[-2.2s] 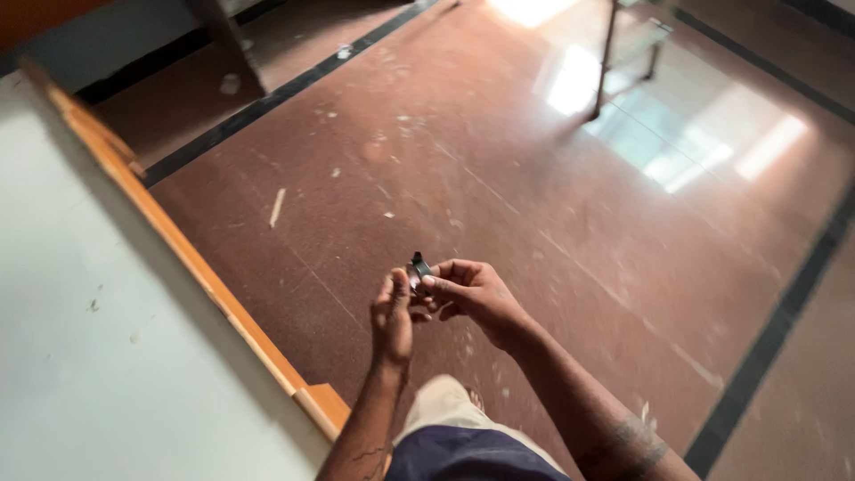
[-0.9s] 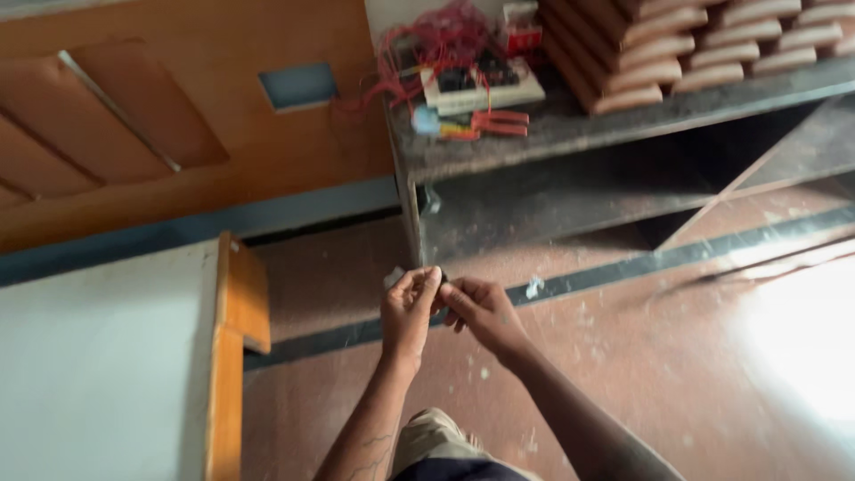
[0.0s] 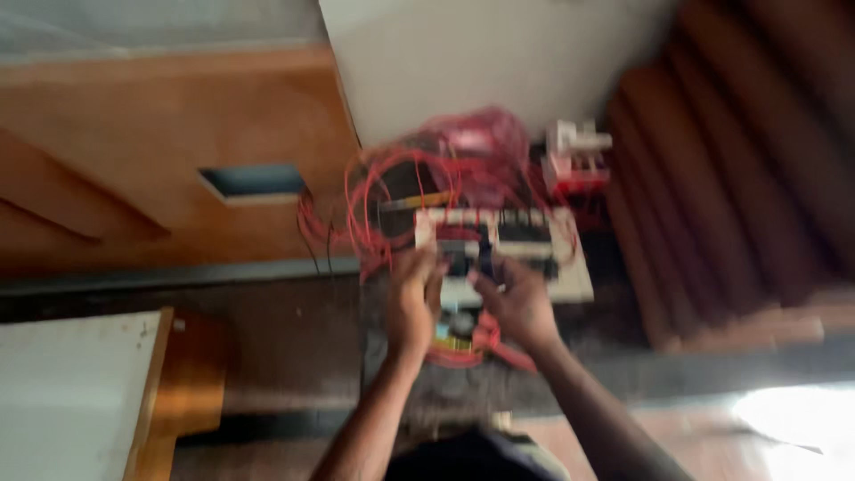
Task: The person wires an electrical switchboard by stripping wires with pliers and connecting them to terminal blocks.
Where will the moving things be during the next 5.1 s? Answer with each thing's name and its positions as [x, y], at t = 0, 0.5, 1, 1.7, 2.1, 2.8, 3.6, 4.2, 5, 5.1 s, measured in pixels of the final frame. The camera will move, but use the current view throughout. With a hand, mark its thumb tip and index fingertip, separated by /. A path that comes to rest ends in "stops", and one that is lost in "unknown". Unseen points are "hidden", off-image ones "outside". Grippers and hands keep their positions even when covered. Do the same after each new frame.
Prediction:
black electrical tape roll: [484, 266] [482, 218] [479, 201] [478, 224] [486, 248] [488, 248] [485, 242] [466, 206] [475, 209] [485, 222]
left hand: [438, 268]/[436, 248] [448, 244]/[465, 225] [457, 234]/[463, 231] [461, 236]/[465, 229] [467, 238]/[473, 234] [469, 248]/[471, 241] [468, 241]/[472, 237] [467, 248]/[470, 244] [469, 244]/[473, 242] [475, 250]/[473, 244]
right hand: [474, 278]/[477, 274] [475, 231]/[470, 223] [467, 212]/[474, 207] [479, 244]/[482, 240] [496, 257]/[490, 271] [500, 265]/[510, 253] [495, 259]/[506, 238] [509, 234]/[490, 209] [489, 239]/[486, 210] [484, 248]/[495, 221]

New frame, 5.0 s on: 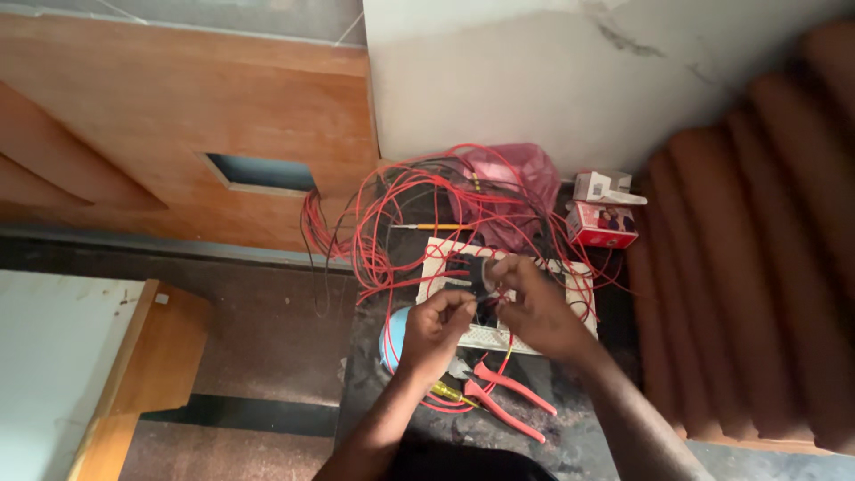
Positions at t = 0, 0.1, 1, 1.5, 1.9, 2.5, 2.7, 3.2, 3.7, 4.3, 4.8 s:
black electrical tape roll: [485, 275] [492, 288] [489, 303] [496, 312] [495, 267] [499, 303] [499, 313] [493, 278] [494, 309] [496, 273] [499, 312]
left hand: [473, 307]/[477, 305] [478, 315]/[476, 308] [477, 299]/[484, 298] [484, 300]/[483, 304] [474, 298]/[482, 295] [487, 292]/[488, 292] [489, 293]/[488, 291] [479, 301]/[480, 298] [481, 296]/[481, 294] [486, 296]/[488, 287] [479, 295]/[480, 293]
right hand: [495, 307]/[495, 278] [488, 315]/[502, 289] [501, 328]/[508, 270] [509, 328]/[510, 293] [505, 298]/[514, 243] [492, 319]/[517, 317] [490, 327]/[526, 330] [478, 312]/[507, 292] [490, 333]/[514, 328] [508, 295]/[515, 265] [484, 339]/[511, 266]

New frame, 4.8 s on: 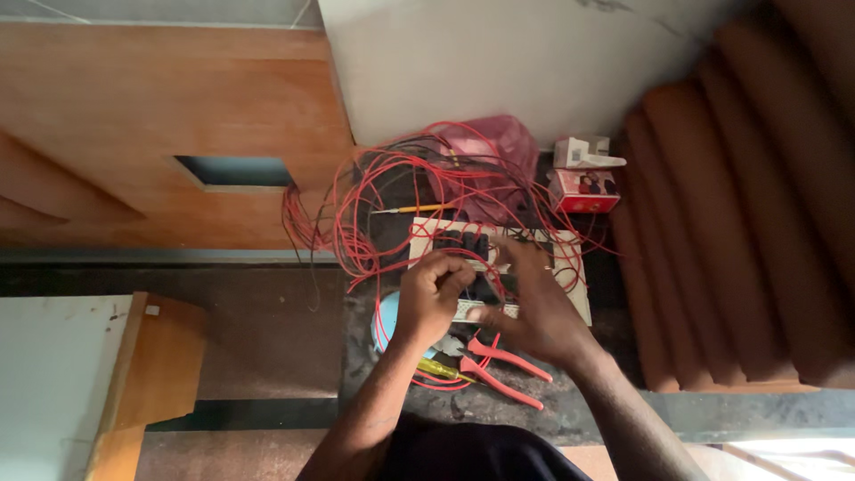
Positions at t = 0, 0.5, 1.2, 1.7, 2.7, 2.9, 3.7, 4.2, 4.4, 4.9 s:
black electrical tape roll: [486, 287] [515, 315] [548, 348] [559, 346] [583, 340] [583, 340] [578, 345] [487, 285] [463, 255] [444, 239]
left hand: [467, 273]/[469, 271] [463, 273]/[467, 269] [425, 254]/[426, 259] [415, 247]/[418, 248] [422, 264]/[420, 261] [416, 259]/[415, 257] [419, 266]/[423, 256] [428, 271]/[434, 254] [424, 268]/[424, 251] [437, 276]/[434, 266]
right hand: [475, 316]/[496, 240] [465, 290]/[486, 305] [528, 356]/[548, 323] [545, 358]/[548, 346] [498, 353]/[500, 339] [502, 348]/[503, 335] [563, 366]/[577, 340] [490, 310]/[487, 291] [455, 277]/[455, 262] [449, 259]/[445, 247]

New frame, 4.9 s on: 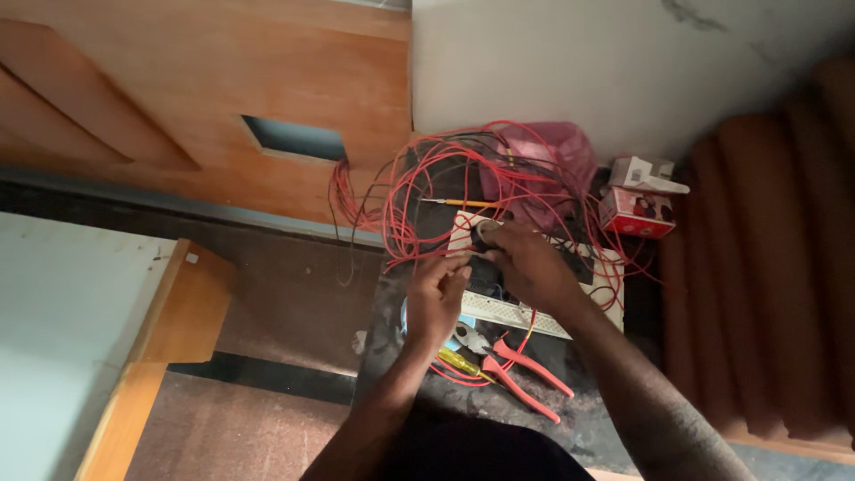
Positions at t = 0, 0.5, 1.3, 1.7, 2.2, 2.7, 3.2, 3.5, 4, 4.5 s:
black electrical tape roll: [486, 237] [485, 253] [504, 287] [497, 252] [510, 260] [512, 262] [504, 269] [504, 278] [505, 257] [504, 289]
left hand: [468, 272]/[466, 263] [466, 267]/[463, 258] [488, 272]/[490, 265] [502, 272]/[498, 283] [492, 272]/[496, 279] [495, 274]/[500, 276] [489, 275]/[494, 271] [489, 274]/[493, 276] [486, 281]/[492, 276] [476, 273]/[480, 273]
right hand: [486, 257]/[484, 245] [497, 279]/[485, 265] [508, 311]/[510, 296] [509, 267]/[505, 266] [524, 278]/[514, 266] [512, 276]/[514, 269] [511, 281]/[509, 264] [499, 299]/[506, 276] [518, 271]/[501, 267] [500, 306]/[518, 305]

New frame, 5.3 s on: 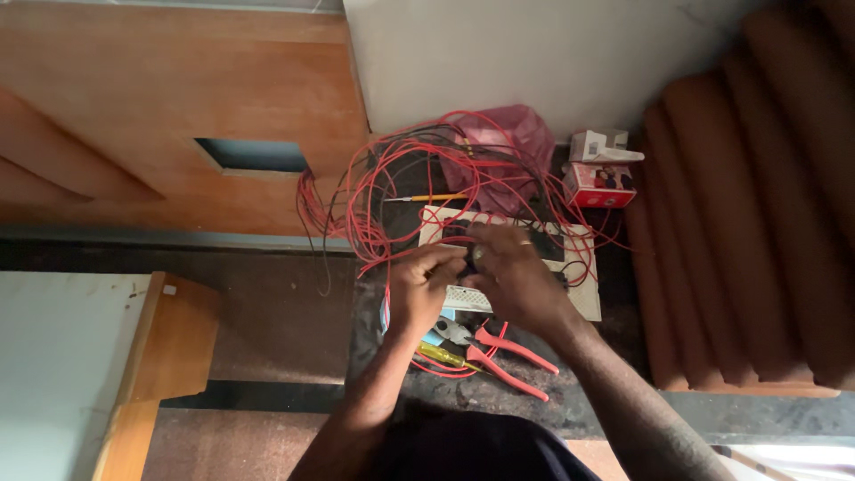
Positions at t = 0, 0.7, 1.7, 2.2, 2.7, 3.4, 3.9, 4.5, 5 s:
black electrical tape roll: [476, 258] hidden [585, 345] stops
white switchboard with black terminals: [508, 263] [508, 263] [508, 263] [499, 260] [478, 262] [477, 261] [484, 259] stops
left hand: [458, 261]/[459, 249] [446, 233]/[450, 233] [414, 243]/[417, 238] [403, 263]/[398, 268] [388, 297]/[392, 303] [390, 269]/[387, 266] [414, 272]/[416, 267] [461, 289]/[481, 271] [495, 312]/[514, 277]
right hand: [467, 287]/[475, 260] [470, 317]/[468, 310] [482, 370]/[483, 337] [588, 297]/[596, 293] [564, 291]/[564, 282] [553, 285]/[555, 277] [544, 204]/[574, 188] [492, 315]/[487, 306] [513, 310]/[507, 298]

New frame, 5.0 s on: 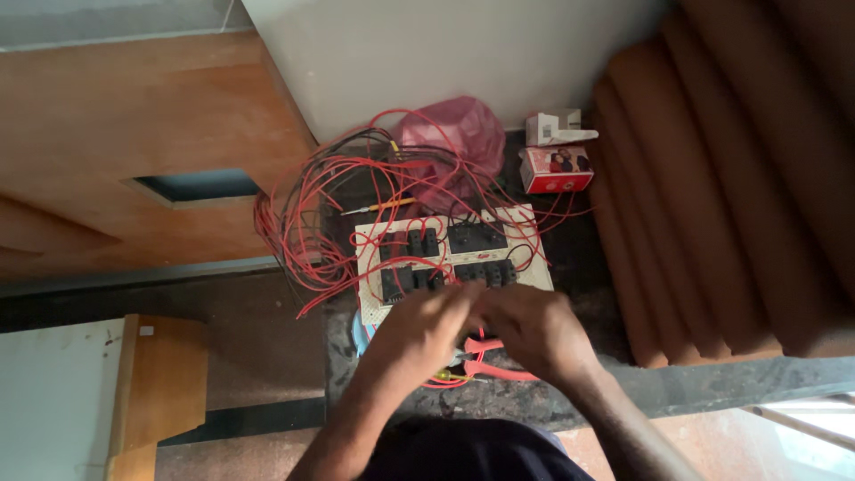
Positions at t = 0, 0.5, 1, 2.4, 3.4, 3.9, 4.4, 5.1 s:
red-handled pliers: [480, 358] [480, 358] [488, 369] [491, 279] [490, 272] [476, 278] [502, 286] [484, 335]
short red wire piece: [460, 293] [471, 286] [472, 288] [453, 233] [442, 226] [427, 233] [424, 232] [413, 229]
left hand: [466, 319]/[479, 281] [441, 302]/[458, 280] [464, 306]/[464, 294] [456, 259]/[463, 259] [482, 284]/[438, 269] [451, 259]/[415, 275] [422, 250]/[407, 273] [405, 235]/[402, 235]
right hand: [485, 313]/[478, 302] [509, 351]/[508, 334] [507, 396]/[490, 368] [494, 306]/[505, 289] [484, 297]/[488, 294] [474, 308]/[483, 311] [490, 286]/[466, 302] [475, 355]/[473, 321]

